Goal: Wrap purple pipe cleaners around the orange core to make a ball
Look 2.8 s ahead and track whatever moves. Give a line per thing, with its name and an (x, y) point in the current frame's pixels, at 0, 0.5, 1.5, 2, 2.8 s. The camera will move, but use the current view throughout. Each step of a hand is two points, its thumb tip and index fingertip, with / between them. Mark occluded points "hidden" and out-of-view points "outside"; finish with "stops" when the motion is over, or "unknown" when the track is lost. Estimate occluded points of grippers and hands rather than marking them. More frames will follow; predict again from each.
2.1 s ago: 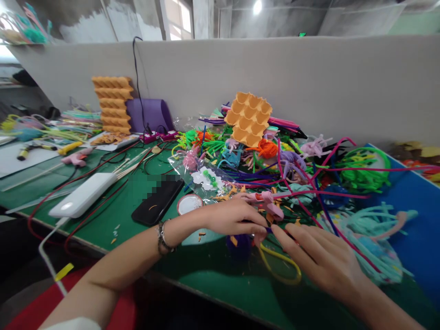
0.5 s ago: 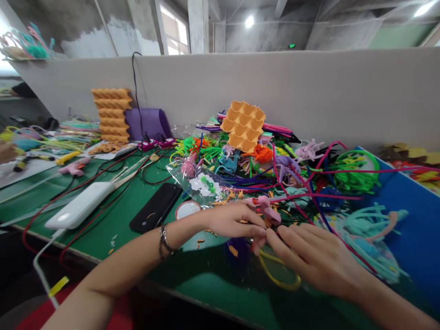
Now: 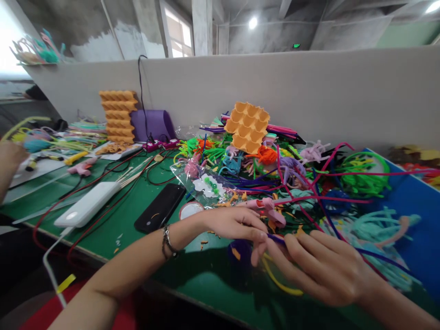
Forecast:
purple pipe cleaner ball with orange core: (239, 254) (241, 260) (235, 253) (233, 256) (231, 260)
left hand: (279, 237)/(252, 261) (273, 232)/(260, 241) (152, 220)/(145, 198) (159, 214)/(154, 192) (268, 237)/(255, 242)
right hand: (287, 257)/(269, 243) (294, 240)/(278, 229) (293, 237)/(279, 232) unknown

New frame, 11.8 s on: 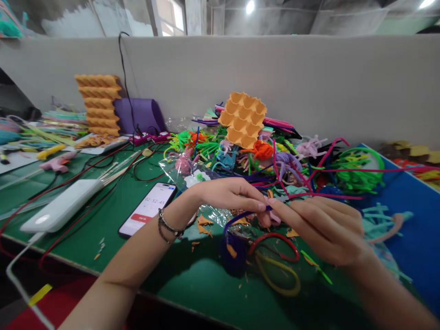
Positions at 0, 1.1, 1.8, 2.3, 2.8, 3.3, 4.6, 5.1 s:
purple pipe cleaner ball with orange core: (234, 251) (221, 247) (230, 257) (233, 226) (229, 229) (218, 244) (234, 229) (236, 247)
left hand: (266, 211)/(267, 233) (275, 217)/(266, 223) (275, 202)/(273, 221) (274, 198)/(271, 202) (272, 199)/(266, 207) (271, 203)/(267, 223) (274, 201)/(263, 206) (268, 198)/(249, 210)
right hand: (286, 211)/(270, 210) (285, 219)/(279, 221) (286, 205)/(277, 199) (283, 200)/(275, 197) (281, 203)/(277, 224) (282, 211)/(278, 204) (280, 202)/(275, 201) (279, 206)/(270, 204)

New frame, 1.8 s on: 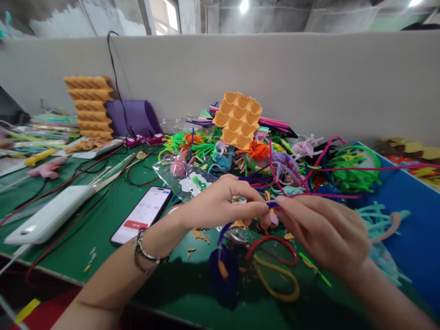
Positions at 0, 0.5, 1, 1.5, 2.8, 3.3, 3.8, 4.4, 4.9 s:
purple pipe cleaner ball with orange core: (223, 270) (228, 233) (223, 238) (211, 255) (229, 237) (231, 258) (229, 250) (229, 250) (234, 252)
left hand: (271, 208)/(269, 228) (270, 203)/(267, 207) (267, 205)/(262, 213) (266, 209)/(262, 230) (270, 207)/(259, 212) (263, 204)/(244, 216) (257, 202)/(242, 215) (262, 206)/(243, 220) (265, 214)/(254, 217)
right hand: (282, 210)/(272, 205) (279, 204)/(271, 202) (276, 209)/(273, 230) (278, 218)/(273, 211) (276, 207)/(270, 207) (274, 211)/(265, 210) (273, 213)/(262, 208) (273, 214)/(268, 226) (270, 216)/(266, 213)

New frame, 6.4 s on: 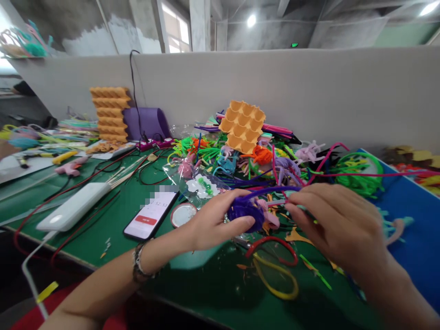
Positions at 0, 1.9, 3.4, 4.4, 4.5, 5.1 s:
purple pipe cleaner ball with orange core: (245, 214) (217, 205) (224, 204) (209, 188) (210, 187) (224, 201)
pink hot glue gun: (265, 208) (265, 208) (265, 208) (261, 184) (263, 177) (262, 176)
left hand: (252, 218)/(254, 197) (217, 193)/(237, 195) (220, 199)/(232, 193) (209, 182)/(210, 183) (210, 183)/(212, 182) (224, 206)/(228, 189)
right hand: (286, 200)/(285, 203) (330, 181)/(321, 169) (302, 237)/(301, 252) (274, 201)/(277, 209) (277, 195)/(281, 204) (263, 196)/(289, 208)

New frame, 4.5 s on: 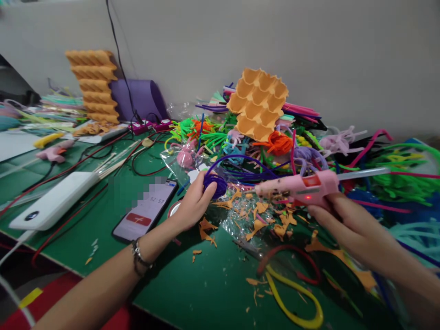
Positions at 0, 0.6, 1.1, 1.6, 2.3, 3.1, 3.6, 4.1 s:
purple pipe cleaner ball with orange core: (215, 186) (233, 208) (236, 212) (234, 212) (230, 209) (219, 198) (216, 191) (211, 186)
pink hot glue gun: (305, 188) (314, 193) (309, 197) (311, 197) (311, 197) (320, 195) (269, 215) (267, 216)
left hand: (215, 182)/(217, 179) (234, 215)/(239, 190) (240, 223)/(244, 197) (237, 222)/(241, 197) (232, 219)/(236, 196) (220, 203)/(224, 185) (215, 192)/(218, 180) (211, 187)/(214, 176)
right hand: (308, 204)/(311, 215) (288, 204)/(327, 226) (295, 213)/(317, 230) (303, 213)/(325, 234) (308, 209)/(327, 232) (311, 204)/(310, 203) (277, 226)/(269, 224) (274, 227)/(266, 226)

